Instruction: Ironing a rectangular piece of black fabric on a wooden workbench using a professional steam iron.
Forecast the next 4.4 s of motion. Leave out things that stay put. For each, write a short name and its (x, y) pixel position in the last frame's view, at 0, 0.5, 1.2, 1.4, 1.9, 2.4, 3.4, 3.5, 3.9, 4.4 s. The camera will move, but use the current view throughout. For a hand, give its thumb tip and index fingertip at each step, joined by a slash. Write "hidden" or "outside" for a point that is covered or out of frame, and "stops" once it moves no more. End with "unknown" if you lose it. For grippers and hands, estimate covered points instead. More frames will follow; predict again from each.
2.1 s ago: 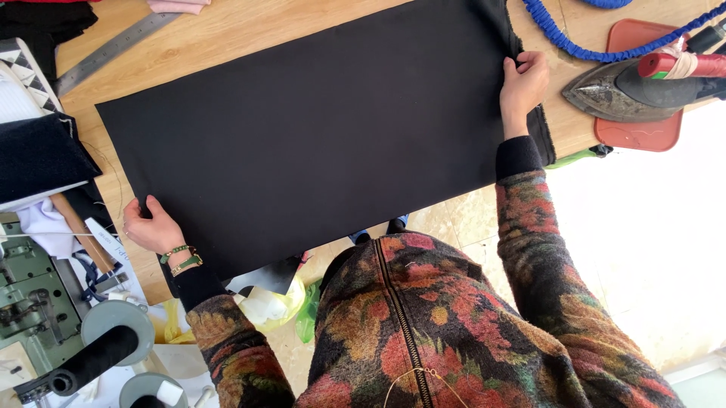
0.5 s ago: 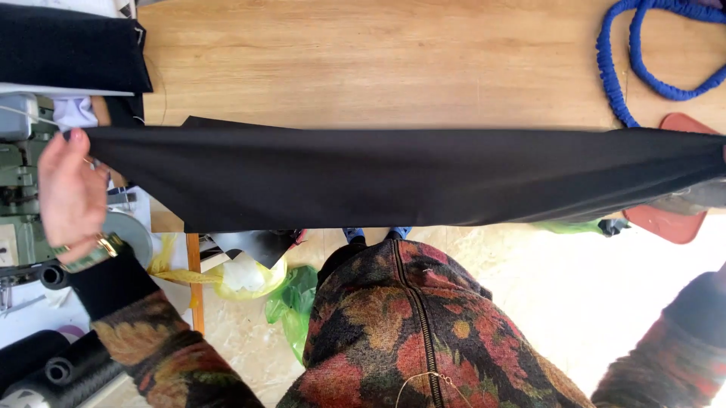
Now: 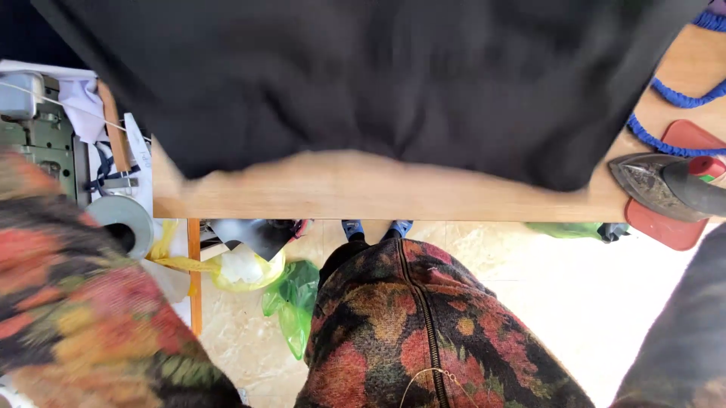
black rectangular fabric: (382, 121) (361, 43) (386, 107) (386, 106) (370, 96) stops
steam iron with red-tipped handle and blue hose: (678, 186) (678, 186) (678, 186) (678, 186) (678, 186) (688, 188) (546, 171) (535, 168) (541, 108) (544, 156)

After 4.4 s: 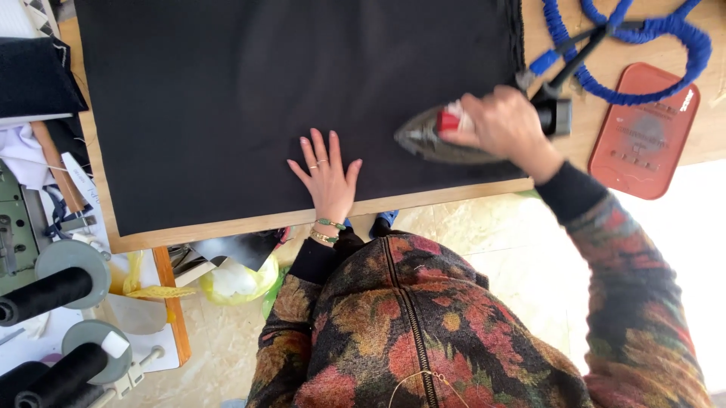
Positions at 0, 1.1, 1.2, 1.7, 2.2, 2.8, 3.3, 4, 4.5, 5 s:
steam iron with red-tipped handle and blue hose: (476, 129) (477, 103) (477, 120) (490, 107) (488, 82) (396, 142) (340, 116) (280, 160) (229, 182) (196, 154)
left hand: (359, 159)/(333, 131) (402, 178)/(398, 166) (402, 173)/(396, 162) (397, 169)/(391, 158) (380, 168)/(375, 158) (287, 162)/(268, 149) (210, 165)/(179, 154) (169, 191)/(136, 190) (152, 210)/(123, 206) (143, 219)/(120, 211)
right hand: (442, 136)/(480, 119) (439, 103)/(479, 84) (440, 130)/(477, 106) (453, 110)/(494, 92) (450, 76)/(495, 63) (355, 149)/(386, 128) (298, 122)/(322, 99) (238, 177)/(256, 147) (184, 200)/(204, 172) (139, 156)/(159, 124)

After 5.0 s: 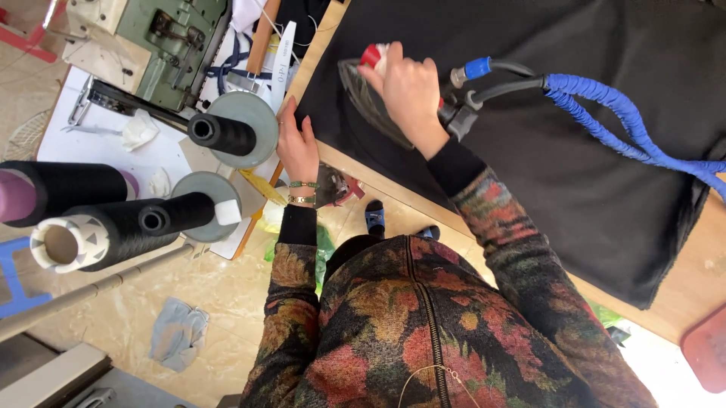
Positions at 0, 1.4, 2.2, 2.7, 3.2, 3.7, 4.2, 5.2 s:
steam iron with red-tipped handle and blue hose: (395, 100) (415, 115) (448, 135) (492, 115) (508, 136) (543, 174) (587, 158) (673, 190)
left hand: (304, 117)/(292, 98) (327, 123)/(319, 108) (373, 130)/(364, 111) (385, 137)/(380, 118) (406, 137)/(402, 117) (433, 141)/(430, 116) (447, 150)/(443, 122) (473, 164)/(474, 139)
right hand: (357, 69)/(398, 57) (378, 85)/(420, 84) (412, 114)/(449, 103) (460, 82)/(500, 80) (474, 106)/(514, 107) (508, 152)/(544, 159) (555, 129)/(596, 135) (638, 170)/(701, 177)

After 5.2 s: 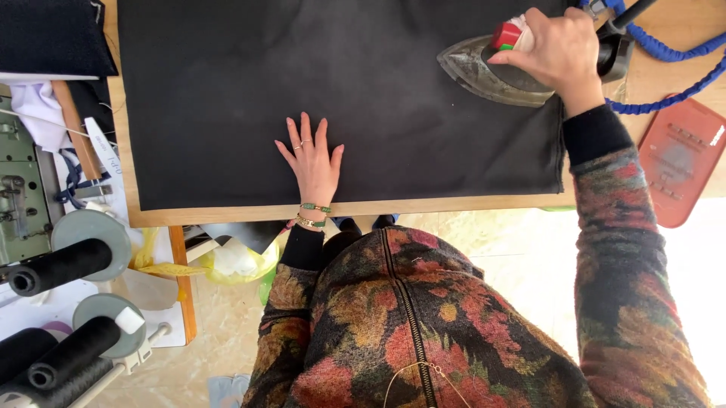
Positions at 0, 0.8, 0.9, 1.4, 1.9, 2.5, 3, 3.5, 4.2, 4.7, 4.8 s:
steam iron with red-tipped handle and blue hose: (528, 65) (535, 111) (538, 95) (531, 31) (529, 140) (553, 86) (550, 106) (523, 143) (459, 67) (462, 141) (480, 151)
left hand: (339, 144)/(324, 122) (375, 139)/(363, 117) (375, 140)/(363, 119) (368, 147)/(356, 128) (404, 124)/(373, 89) (367, 131)/(356, 109) (385, 132)/(377, 114) (374, 132)/(363, 112) (344, 143)/(331, 126) (343, 142)/(328, 122) (346, 144)/(328, 121)
right hand: (488, 64)/(543, 39) (484, 114)/(533, 94) (484, 93)/(535, 75) (474, 33)/outside (476, 154)/(523, 133) (497, 85)/(547, 60) (485, 112)/(533, 91) (461, 150)/(502, 131) (404, 52)/(448, 3) (437, 134)/(458, 129) (457, 152)/(476, 141)

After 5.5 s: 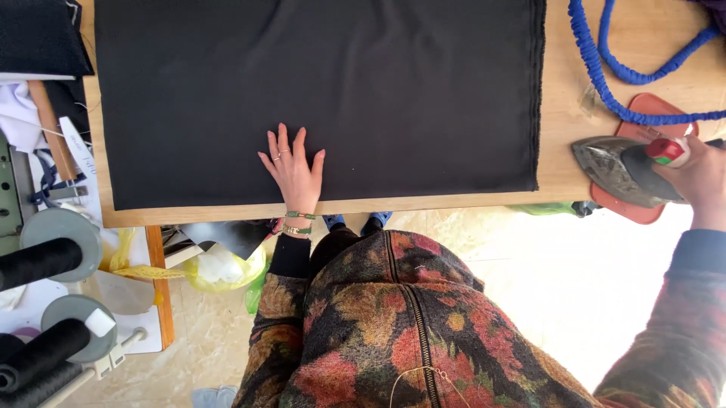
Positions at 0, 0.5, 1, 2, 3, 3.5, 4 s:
black rectangular fabric: (318, 77) (318, 77) (323, 82) (311, 90) (326, 111) (329, 124) (319, 95)
steam iron with red-tipped handle and blue hose: (644, 170) (588, 169) stops
left hand: (320, 149)/(302, 129) (198, 133)/(168, 125) (120, 107)/(106, 104) (84, 100)/(85, 94) (141, 165)/(138, 175) (9, 28)/(20, 47) unknown
right hand: (651, 163)/(674, 149) (599, 129)/(633, 95) (522, 79)/(536, 74) (513, 71)/(519, 79) (512, 154)/(525, 164) (622, 26)/(638, 42) (494, 52)/(509, 20)

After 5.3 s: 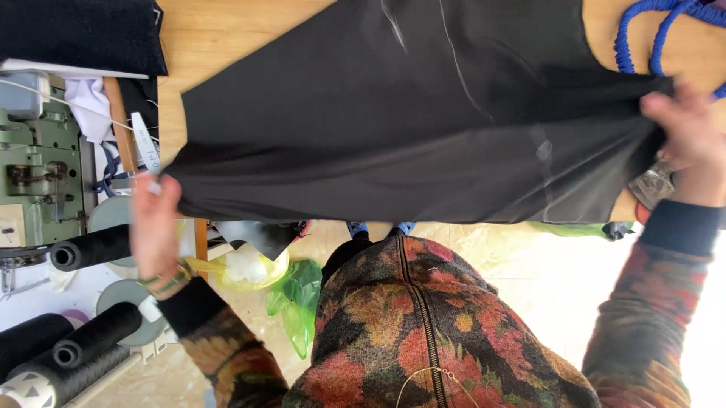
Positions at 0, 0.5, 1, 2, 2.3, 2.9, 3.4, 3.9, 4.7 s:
black rectangular fabric: (420, 130) (401, 99) (379, 62) (403, 117) (402, 125) (400, 132) (401, 124) (388, 126) (387, 118)

